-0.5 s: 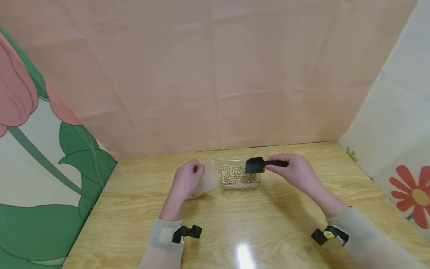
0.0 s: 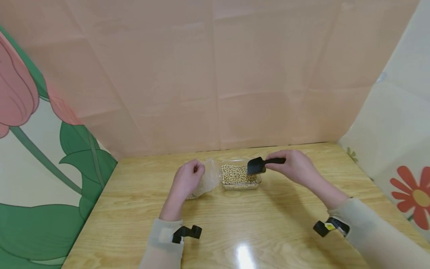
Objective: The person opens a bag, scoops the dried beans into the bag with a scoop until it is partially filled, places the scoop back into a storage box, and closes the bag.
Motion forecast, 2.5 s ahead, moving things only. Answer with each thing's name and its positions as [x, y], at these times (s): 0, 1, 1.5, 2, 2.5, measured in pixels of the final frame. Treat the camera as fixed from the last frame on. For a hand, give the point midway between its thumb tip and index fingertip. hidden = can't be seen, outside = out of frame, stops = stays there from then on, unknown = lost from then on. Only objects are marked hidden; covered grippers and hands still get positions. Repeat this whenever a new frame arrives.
black plastic scoop: [261, 164] [255, 168] [253, 169] [251, 171] [248, 172]
right hand: [274, 164] [266, 166] [263, 168] [262, 170] [259, 171]

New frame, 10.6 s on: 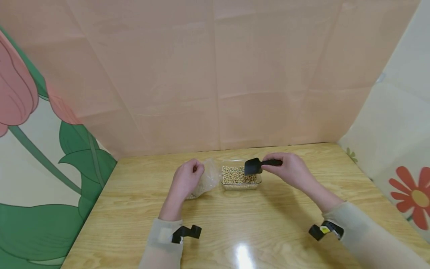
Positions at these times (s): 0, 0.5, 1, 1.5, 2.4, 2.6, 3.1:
black plastic scoop: [259, 165] [256, 169] [255, 170] [252, 172] [245, 174] stops
right hand: [270, 165] [267, 168] [265, 168] [262, 170] [256, 174] stops

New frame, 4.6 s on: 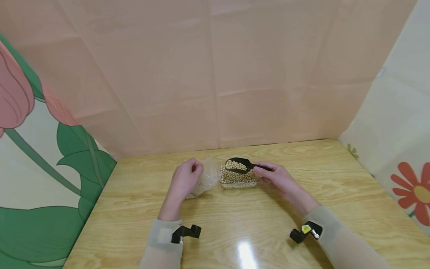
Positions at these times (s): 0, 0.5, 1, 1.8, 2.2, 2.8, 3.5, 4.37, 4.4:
black plastic scoop: hidden [246, 163] [237, 165] [225, 167] [222, 167] [219, 167] [227, 166] [252, 164] [253, 164]

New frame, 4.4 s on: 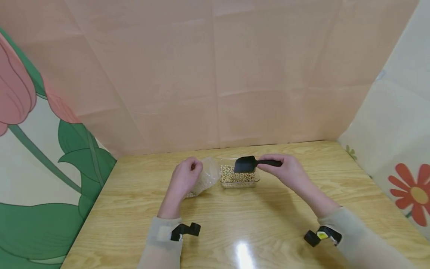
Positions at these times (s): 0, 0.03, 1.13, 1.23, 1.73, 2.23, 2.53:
black plastic scoop: [253, 164] [253, 164] [258, 165] [256, 167] [253, 170] [250, 172] [248, 173]
right hand: [266, 163] [266, 163] [268, 165] [267, 166] [263, 168] [260, 170] [259, 171]

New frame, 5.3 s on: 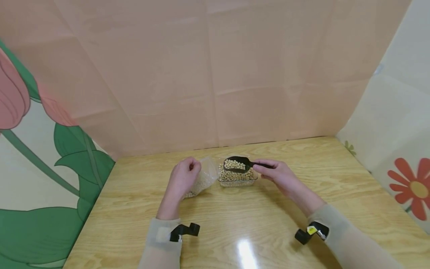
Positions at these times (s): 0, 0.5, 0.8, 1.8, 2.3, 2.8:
black plastic scoop: hidden [238, 162] [232, 164] [220, 164] [217, 164] [227, 163]

